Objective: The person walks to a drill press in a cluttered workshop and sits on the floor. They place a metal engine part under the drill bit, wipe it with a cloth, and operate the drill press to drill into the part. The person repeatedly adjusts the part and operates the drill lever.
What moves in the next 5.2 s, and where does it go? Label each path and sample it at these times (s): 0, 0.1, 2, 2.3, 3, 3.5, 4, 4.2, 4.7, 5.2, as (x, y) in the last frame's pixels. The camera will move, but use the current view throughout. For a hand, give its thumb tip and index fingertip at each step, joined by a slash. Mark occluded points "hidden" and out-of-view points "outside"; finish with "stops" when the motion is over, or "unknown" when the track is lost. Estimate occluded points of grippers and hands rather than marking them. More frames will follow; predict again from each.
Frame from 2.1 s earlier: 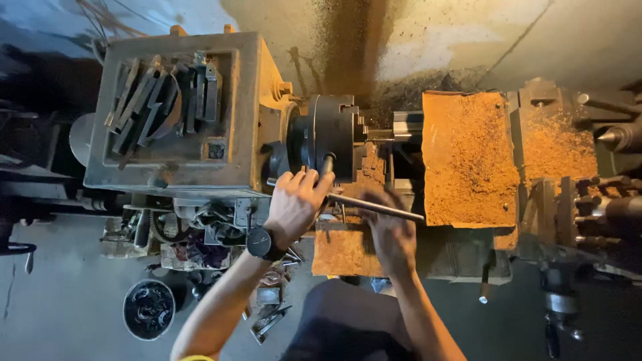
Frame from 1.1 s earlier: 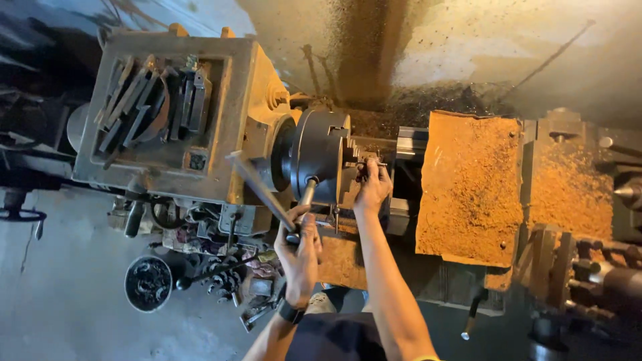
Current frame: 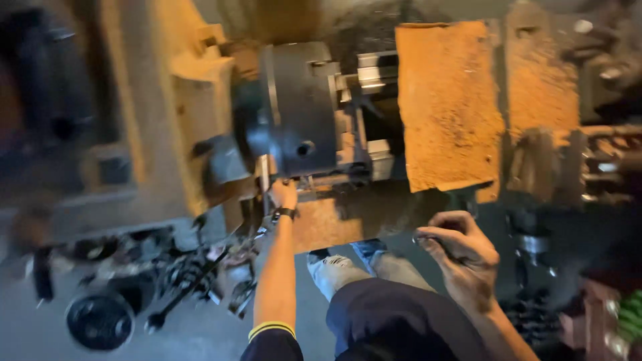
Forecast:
T-handle lathe chuck key: (265, 180) (260, 186) outside outside hidden hidden hidden hidden hidden hidden
steel engine valve: (421, 240) (437, 250) hidden hidden (545, 202) (417, 241) outside outside outside hidden
steel engine valve: hidden hidden outside (522, 330) outside outside hidden hidden hidden hidden
left hand: (292, 178)/(286, 181) (286, 184)/(276, 188) outside (549, 345)/(524, 331) (641, 213)/(633, 216) outside/(627, 262) outside outside unknown
right hand: (424, 242)/(423, 232) (436, 254)/(438, 243) unknown

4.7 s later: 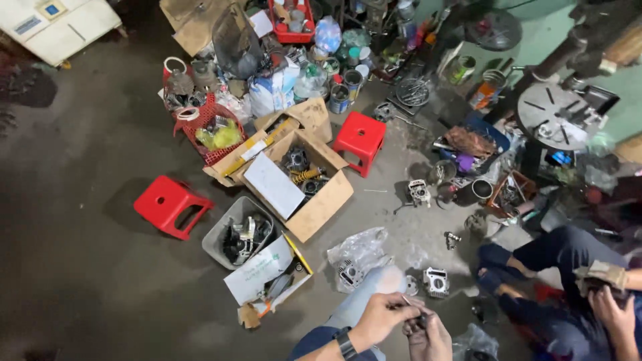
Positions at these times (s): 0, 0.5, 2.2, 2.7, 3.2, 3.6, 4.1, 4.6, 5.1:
steel engine valve: (414, 309) (410, 226) hidden hidden hidden hidden (410, 165) hidden hidden
reddish-brown rag: (469, 141) (469, 141) (469, 141) (469, 141) (469, 141) (469, 141) (469, 141) (443, 134) (435, 95)
left hand: (414, 311)/(418, 307) (411, 217)/(415, 220) (405, 86)/(405, 93) (391, 99)/(388, 104) (377, 104)/(380, 107) (356, 117)/(359, 118) (367, 108)/(369, 111) (358, 110)/(359, 113) (391, 102)/(392, 102)
right hand: (436, 316)/(418, 304) (428, 239)/(421, 234) outside unknown

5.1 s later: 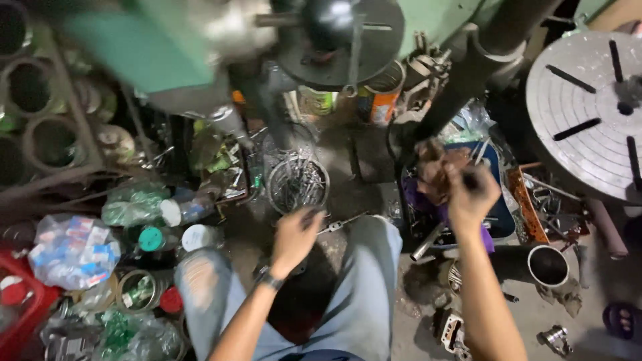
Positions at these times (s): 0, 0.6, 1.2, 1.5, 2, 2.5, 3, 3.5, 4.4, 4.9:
steel engine valve: hidden hidden hidden hidden (304, 234) (284, 261) (293, 272) (310, 257) (341, 228) hidden
reddish-brown rag: (438, 172) (345, 195) (317, 224) (316, 234) (317, 235) (319, 257) (318, 255) (306, 240) (315, 228) (411, 132)
left hand: (320, 214)/(319, 209) (277, 214)/(276, 206) (262, 234)/(272, 221) (276, 240)/(285, 231) (283, 233)/(288, 227) (288, 241)/(295, 241) (288, 250)/(295, 247) (264, 239)/(274, 234) (280, 230)/(286, 226) (335, 194)/(334, 167)
right hand: (450, 167)/(457, 171) (350, 181)/(355, 178) (320, 214)/(319, 204) (293, 234)/(290, 229) (295, 258)/(299, 249) (307, 254)/(304, 253) (312, 266)/(316, 265) (358, 262)/(351, 256) (318, 262)/(325, 254) (440, 147)/(419, 139)

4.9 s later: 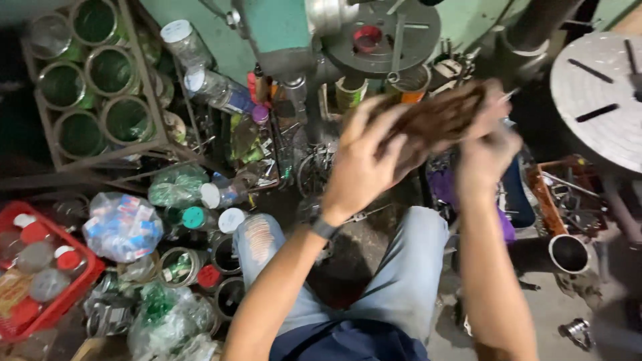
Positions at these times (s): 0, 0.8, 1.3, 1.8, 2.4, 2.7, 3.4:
reddish-brown rag: (441, 120) (456, 194) stops
small amber oil bottle: hidden hidden (263, 99) (242, 110) (185, 89) (192, 90) (195, 86)
left hand: (402, 144)/(404, 119) (278, 164)/(273, 154) (275, 111)/(254, 100) (236, 119)/(226, 103) (170, 95)/(164, 72) (174, 96)/(170, 74) (172, 96)/(168, 76)
right hand: (489, 110)/(466, 108) (472, 223)/(490, 226) unknown

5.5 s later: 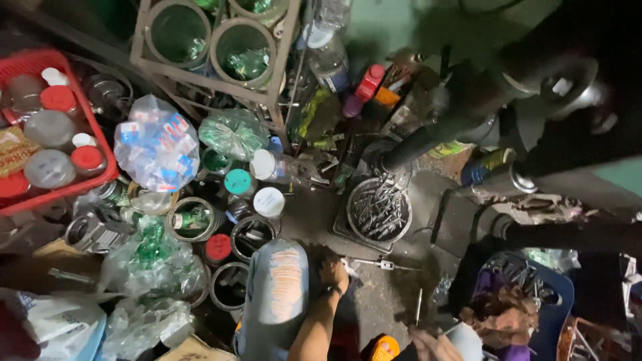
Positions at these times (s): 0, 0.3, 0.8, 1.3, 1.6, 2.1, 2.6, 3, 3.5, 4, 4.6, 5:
steel engine valve: hidden (418, 316) (436, 312) (387, 346) (391, 347) (386, 336) hidden hidden hidden hidden hidden hidden
steel engine valve: hidden hidden (506, 340) (443, 346) (435, 338) (421, 321) (409, 306) (405, 272) outside (407, 353) (397, 339) hidden
finned metal cylinder head: (341, 271) (345, 291) (381, 283) outside outside outside outside outside outside outside outside outside
left hand: (341, 262)/(338, 260) (353, 298)/(336, 269) (364, 272)/(355, 244) (335, 309)/(324, 264) (341, 317)/(326, 268) (354, 325)/(327, 269) (341, 311)/(321, 266) (359, 326)/(341, 274) (350, 317)/(330, 258) (377, 357)/(351, 274) (380, 349)/(356, 280) (363, 317)/(347, 271)

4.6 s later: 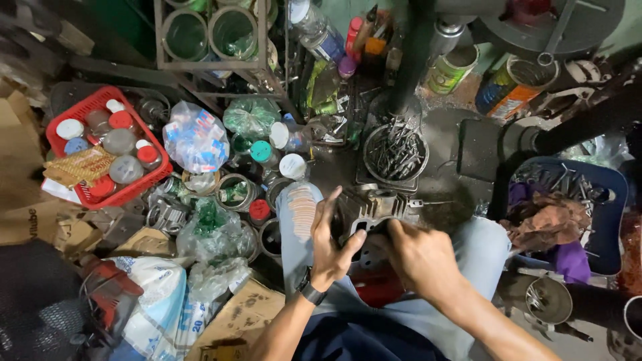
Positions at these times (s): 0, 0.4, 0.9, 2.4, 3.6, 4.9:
finned metal cylinder head: (371, 226) (370, 222) (450, 213) (390, 145) (397, 139) (398, 132)
left hand: (362, 231)/(337, 187) (351, 219)/(336, 190) (392, 228)/(380, 178) (372, 115)/(376, 116) (377, 109)/(381, 110) (377, 109)/(382, 112)
right hand: (388, 245)/(393, 231) (410, 272)/(410, 245) (492, 244)/(471, 216) (401, 101)/(414, 91) (401, 99)/(416, 91) (517, 79)/(526, 86)

